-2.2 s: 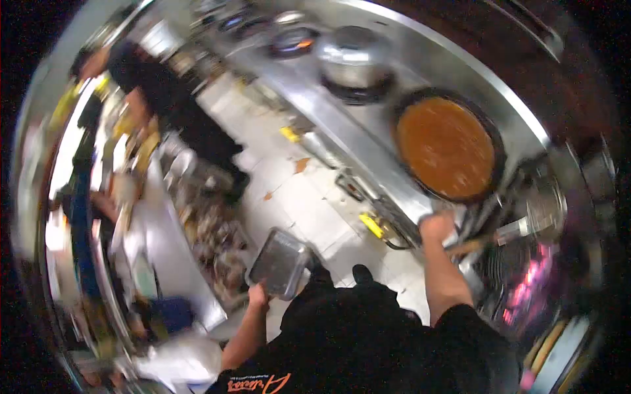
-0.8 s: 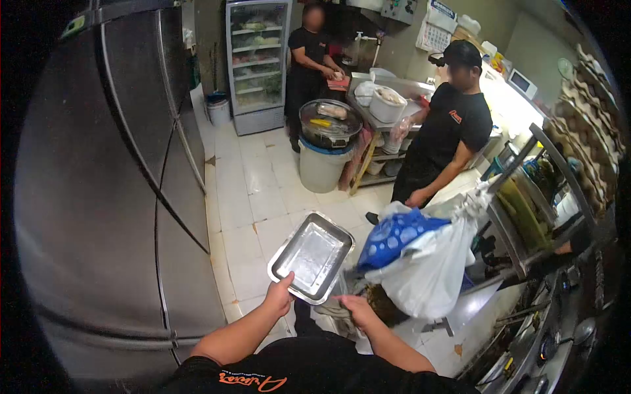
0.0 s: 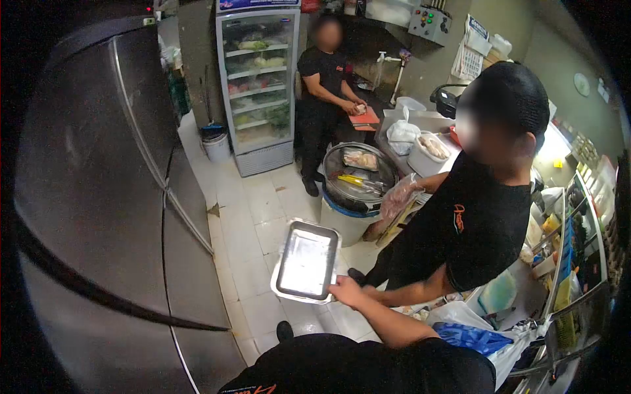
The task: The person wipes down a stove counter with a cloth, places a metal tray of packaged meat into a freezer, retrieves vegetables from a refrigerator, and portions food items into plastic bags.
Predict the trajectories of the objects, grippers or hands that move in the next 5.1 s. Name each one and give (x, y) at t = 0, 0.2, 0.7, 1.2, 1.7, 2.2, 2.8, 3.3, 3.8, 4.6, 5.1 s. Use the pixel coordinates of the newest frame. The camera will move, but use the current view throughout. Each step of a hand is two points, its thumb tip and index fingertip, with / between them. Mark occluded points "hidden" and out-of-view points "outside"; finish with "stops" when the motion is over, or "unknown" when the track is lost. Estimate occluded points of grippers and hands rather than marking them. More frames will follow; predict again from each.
empty rectangular metal tray: (307, 261) (317, 240) (311, 179) (321, 155) (344, 132) (359, 87) (371, 97) (379, 68) hidden hidden hidden
grey wiping cloth: hidden hidden hidden hidden hidden (355, 137) (349, 163) (327, 175) (301, 222) (326, 270) (413, 270)
left hand: (243, 356)/(236, 356) (237, 325)/(231, 323) (275, 218)/(271, 215) (244, 199)/(242, 201) (313, 137)/(318, 142) (349, 88)/(349, 93) (358, 108)/(361, 106) (372, 87)/(371, 84) (370, 116)/(371, 124) (345, 211)/(352, 220) (400, 208)/(405, 213)
right hand: (328, 287)/(335, 290) (337, 266)/(339, 267) (315, 202)/(315, 205) (318, 169)/(322, 174) (337, 147)/(338, 153) (358, 139)/(357, 143) (353, 162)/(350, 167) (330, 175)/(326, 181) (297, 218)/(295, 224) (329, 273)/(321, 279) (415, 276)/(414, 278)

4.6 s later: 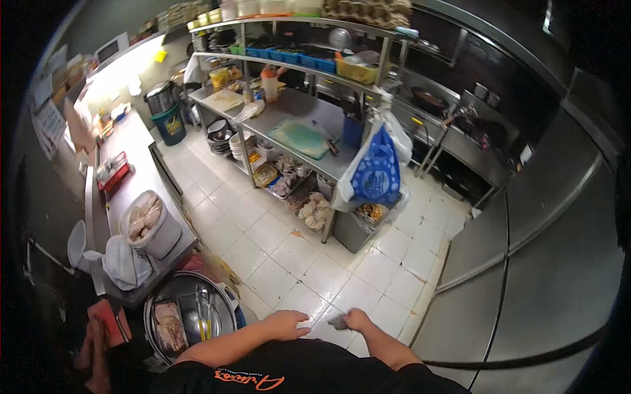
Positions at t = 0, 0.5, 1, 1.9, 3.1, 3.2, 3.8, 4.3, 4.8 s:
grey wiping cloth: (338, 321) (315, 233) (346, 134) (333, 158) (286, 115) (288, 106) (272, 103) (276, 113) (258, 128)
left hand: (309, 331)/(306, 319) (254, 266)/(252, 258) (255, 204)/(253, 200) (267, 153)/(268, 153) (271, 129)/(270, 121) (263, 130)/(262, 123) (207, 193)/(201, 202) (217, 191)/(212, 198) (219, 187)/(216, 189)
right hand: (342, 317)/(349, 320) (324, 230)/(325, 231) (352, 131)/(355, 133) (340, 157)/(342, 153) (285, 112)/(290, 112) (288, 105)/(293, 104) (280, 105)/(279, 103) (263, 117)/(264, 116) (268, 132)/(266, 131)

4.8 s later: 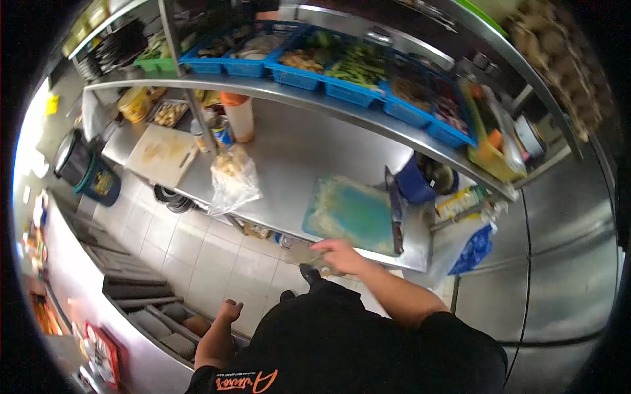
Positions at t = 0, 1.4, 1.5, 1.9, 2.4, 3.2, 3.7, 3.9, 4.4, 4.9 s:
grey wiping cloth: (299, 253) (419, 238) stops
left hand: (242, 306)/(235, 304) (442, 292)/(432, 293) (471, 287)/(464, 289) (512, 281)/(506, 286) (520, 251)/(516, 254) (495, 177)/(489, 178) (493, 152)/(486, 157) (492, 156)/(486, 161) (506, 187)/(500, 187) (512, 267)/(508, 267)
right hand: (326, 258)/(313, 250) (480, 275)/(473, 274) (462, 308)/(460, 310) (465, 332)/(465, 333) (490, 244)/(488, 243) (479, 210)/(478, 209) (445, 165)/(443, 165) (459, 177)/(457, 177) (447, 170)/(444, 168) (470, 244)/(463, 245)

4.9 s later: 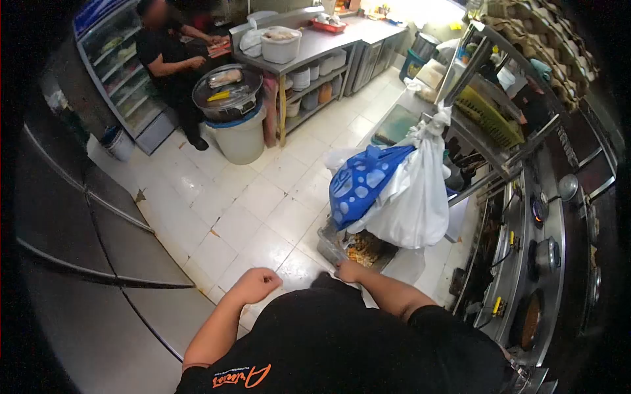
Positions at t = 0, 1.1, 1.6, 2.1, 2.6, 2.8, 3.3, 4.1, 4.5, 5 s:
metal tray of packaged meat: hidden (380, 160) (380, 160) (380, 160) (375, 146) (358, 118) (331, 76) (310, 160) (240, 289) (217, 304)
left hand: (279, 280)/(281, 281) (219, 169)/(215, 172) (295, 70)/(300, 65) (296, 73)/(300, 70) (295, 73)/(298, 69) (297, 71)/(301, 67) (295, 71)/(297, 67) (300, 152)/(312, 148) (231, 299)/(250, 305) outside
right hand: (336, 275)/(338, 270) (306, 157)/(309, 161) (322, 160)/(320, 164) (360, 170)/(358, 172) (365, 156)/(367, 157) (349, 130)/(353, 131) (319, 90)/(324, 88) (278, 182)/(283, 183) (211, 276)/(216, 281) (200, 271)/(201, 276)

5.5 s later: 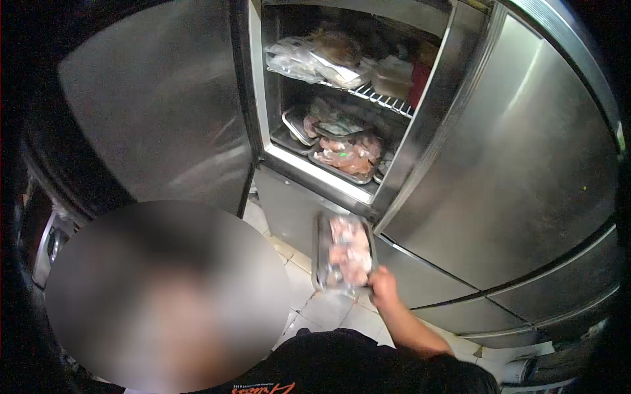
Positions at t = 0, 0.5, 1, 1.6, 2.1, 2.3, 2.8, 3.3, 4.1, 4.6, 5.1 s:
metal tray of packaged meat: (345, 252) (331, 110) hidden hidden hidden hidden hidden hidden hidden hidden hidden
stainless steel freezer door: (158, 113) (142, 116) (192, 111) hidden hidden hidden hidden hidden hidden hidden hidden
left hand: (177, 270)/(171, 261) (153, 270)/(145, 251) (227, 263)/(213, 266) (378, 378)/(363, 364) outside outside outside outside unknown
right hand: (369, 277)/(370, 271) (336, 124)/(335, 124) (315, 299)/(314, 296) (329, 352)/(319, 351) outside outside outside outside unknown

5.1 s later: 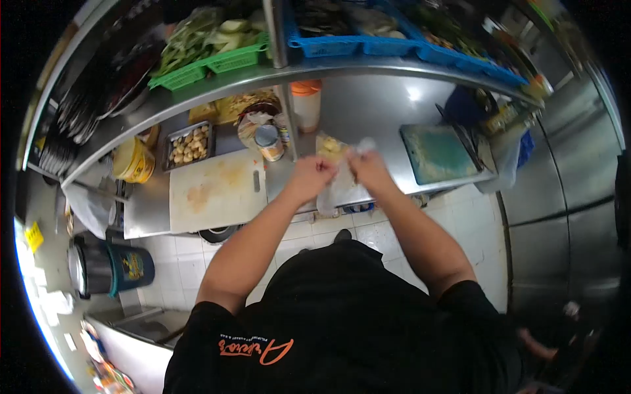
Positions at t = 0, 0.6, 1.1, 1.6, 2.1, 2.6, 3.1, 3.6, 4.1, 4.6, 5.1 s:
clear plastic bag of pale food pieces: (337, 167) (364, 170) (351, 152) (332, 146) (325, 152) (325, 152) (325, 152) (325, 152) hidden hidden hidden
left hand: (335, 169)/(329, 169) (351, 174)/(347, 172) (319, 139)/(322, 145) (289, 138)/(294, 138) (277, 213)/(286, 202) (308, 227)/(339, 225) (376, 168)/(380, 176) (430, 158)/(430, 167) (476, 193)/(468, 205) (531, 254)/(521, 257) (529, 237)/(525, 235)
right hand: (347, 152)/(349, 166) (405, 160)/(400, 164) (390, 129)/(388, 132) (354, 105)/(352, 107) (368, 158)/(368, 158) (373, 242)/(378, 245) (416, 226)/(415, 229) (429, 225)/(427, 227) (454, 276)/(453, 276) (478, 283)/(475, 284) (503, 284)/(499, 288)

